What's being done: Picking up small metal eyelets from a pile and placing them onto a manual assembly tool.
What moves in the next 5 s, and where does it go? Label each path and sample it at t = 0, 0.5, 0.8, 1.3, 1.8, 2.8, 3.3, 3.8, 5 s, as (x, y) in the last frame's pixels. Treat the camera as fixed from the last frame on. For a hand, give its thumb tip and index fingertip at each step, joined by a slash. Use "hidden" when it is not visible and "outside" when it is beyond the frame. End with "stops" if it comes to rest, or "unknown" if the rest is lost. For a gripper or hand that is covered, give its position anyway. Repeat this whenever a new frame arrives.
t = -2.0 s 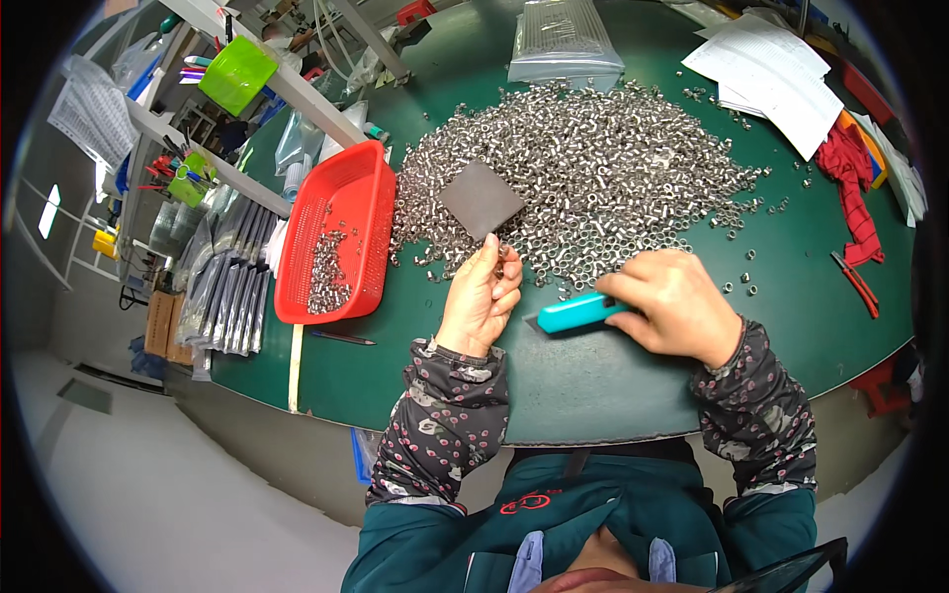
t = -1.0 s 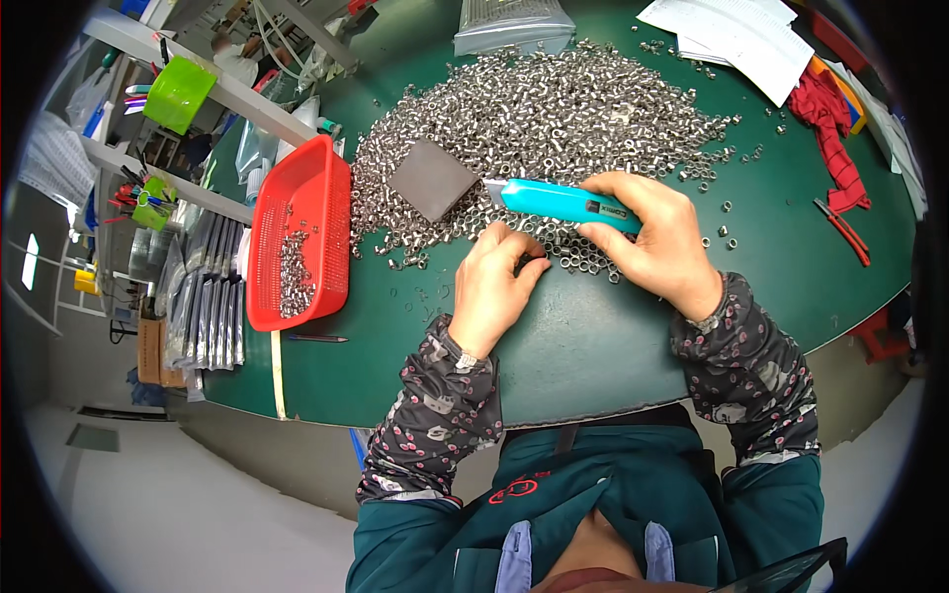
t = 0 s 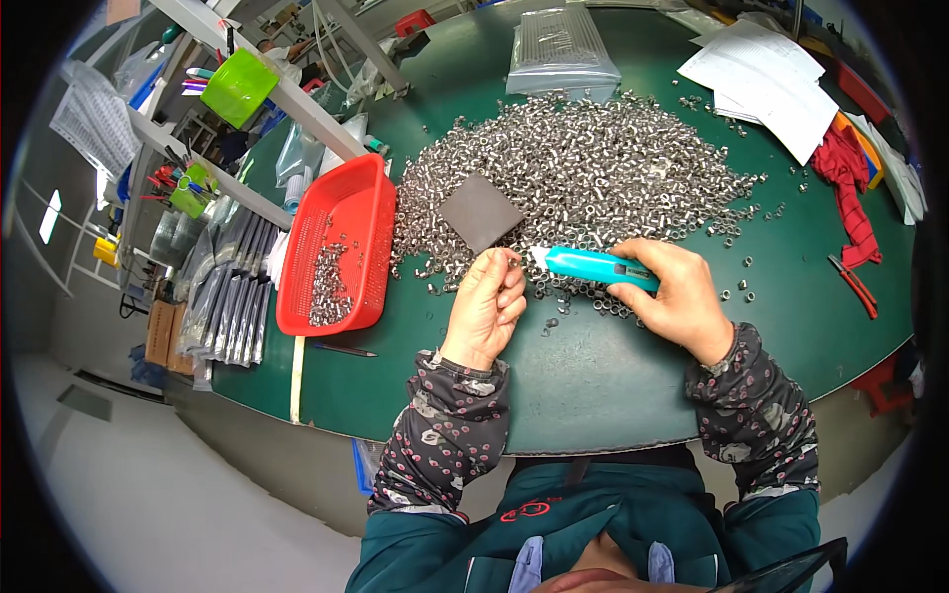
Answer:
teal utility knife: (596, 267) (588, 282) (594, 273) (591, 279) (586, 284) stops
right hand: (621, 287)/(624, 255) (611, 303)/(611, 274) (616, 295)/(618, 265) (613, 299)/(615, 272) stops

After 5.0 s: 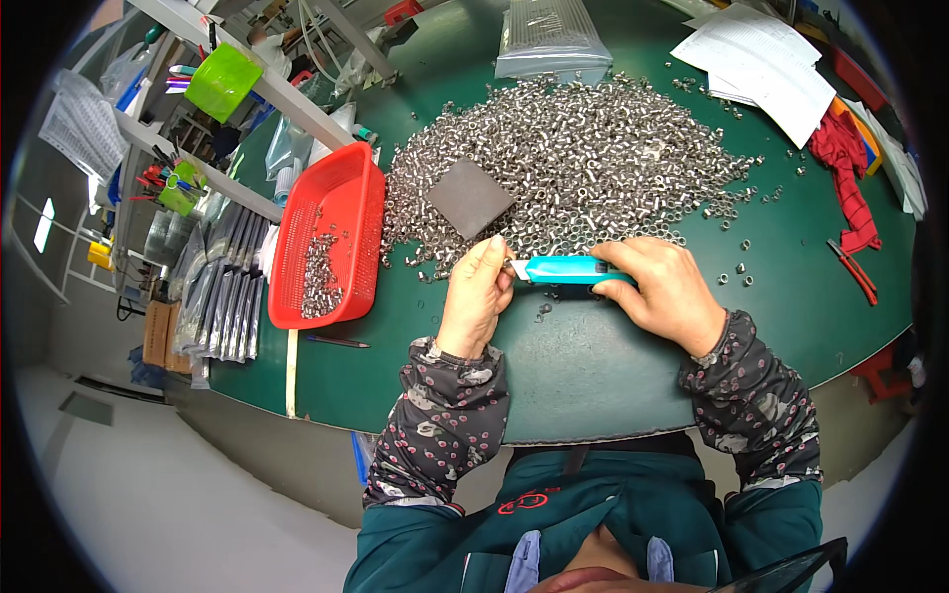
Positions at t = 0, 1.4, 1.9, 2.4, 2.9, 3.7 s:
small metal eyelet: (507, 262) (507, 271) (509, 273) (519, 281) (531, 289) (512, 253)
left hand: (492, 237)/(510, 258) (496, 240)/(502, 277) (503, 244)/(506, 277) (520, 257)/(510, 287) (531, 268)/(517, 301) (496, 244)/(504, 241)
right hand: (603, 288)/(604, 258) (601, 294)/(601, 264) (605, 291)/(603, 259) (620, 290)/(609, 256) (628, 279)/(619, 255) (605, 286)/(606, 256)

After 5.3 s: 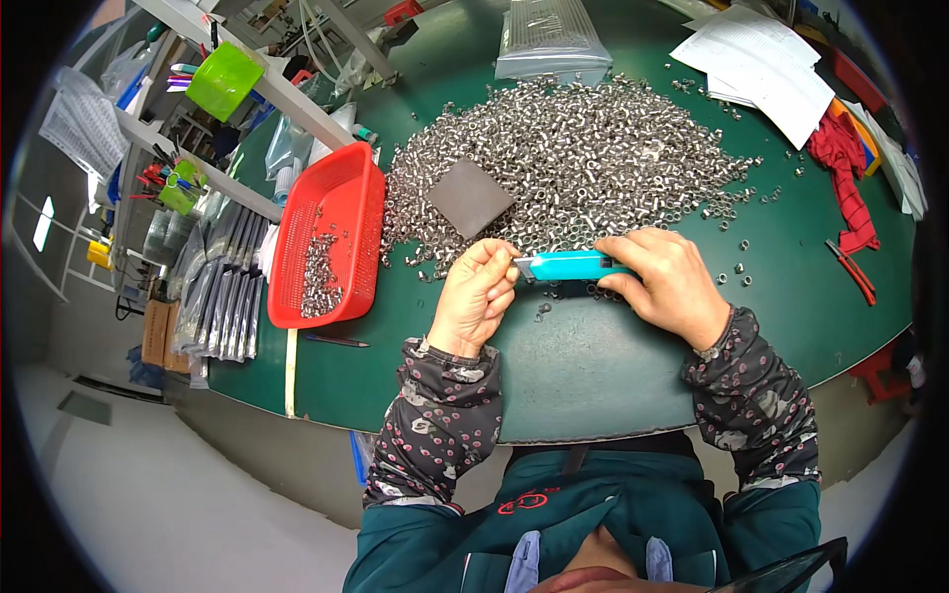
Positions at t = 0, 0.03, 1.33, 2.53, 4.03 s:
teal utility knife: (575, 265) (575, 265) (576, 266) (592, 241) (590, 244)
right hand: (609, 283)/(608, 252) (609, 283)/(608, 252) (606, 285)/(607, 255) (612, 261)/(617, 232) (613, 264)/(618, 239)

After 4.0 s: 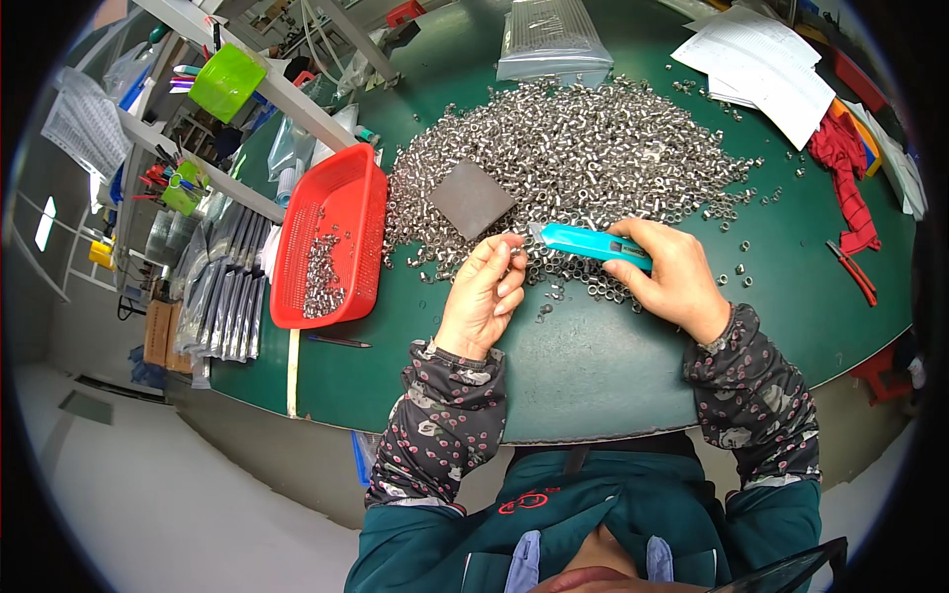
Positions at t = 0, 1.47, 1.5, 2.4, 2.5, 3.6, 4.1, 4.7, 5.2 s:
teal utility knife: (592, 245) (585, 260) (585, 260) (582, 263) (582, 263) (586, 253) (580, 260) (578, 268) (579, 268)
right hand: (614, 265)/(619, 239) (610, 276)/(614, 258) (610, 275)/(615, 257) (609, 279)/(613, 262) (609, 279)/(613, 263) (611, 271)/(623, 257) (608, 279)/(620, 261) (604, 287)/(613, 266) (607, 288)/(613, 262)

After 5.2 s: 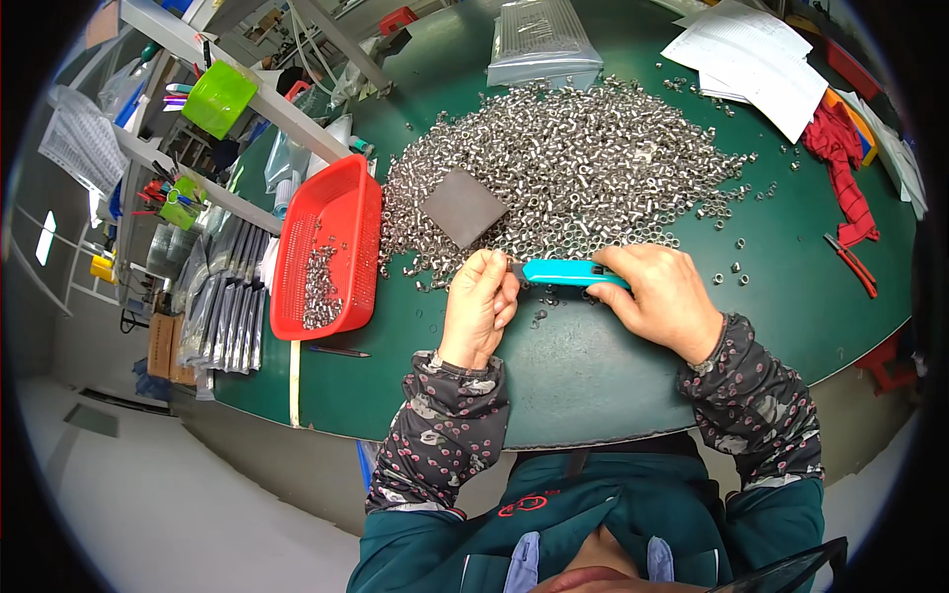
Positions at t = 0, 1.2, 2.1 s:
teal utility knife: (572, 273) (571, 267) (584, 241)
right hand: (601, 292)/(606, 266) (601, 285)/(610, 258) (611, 262)/(619, 234)

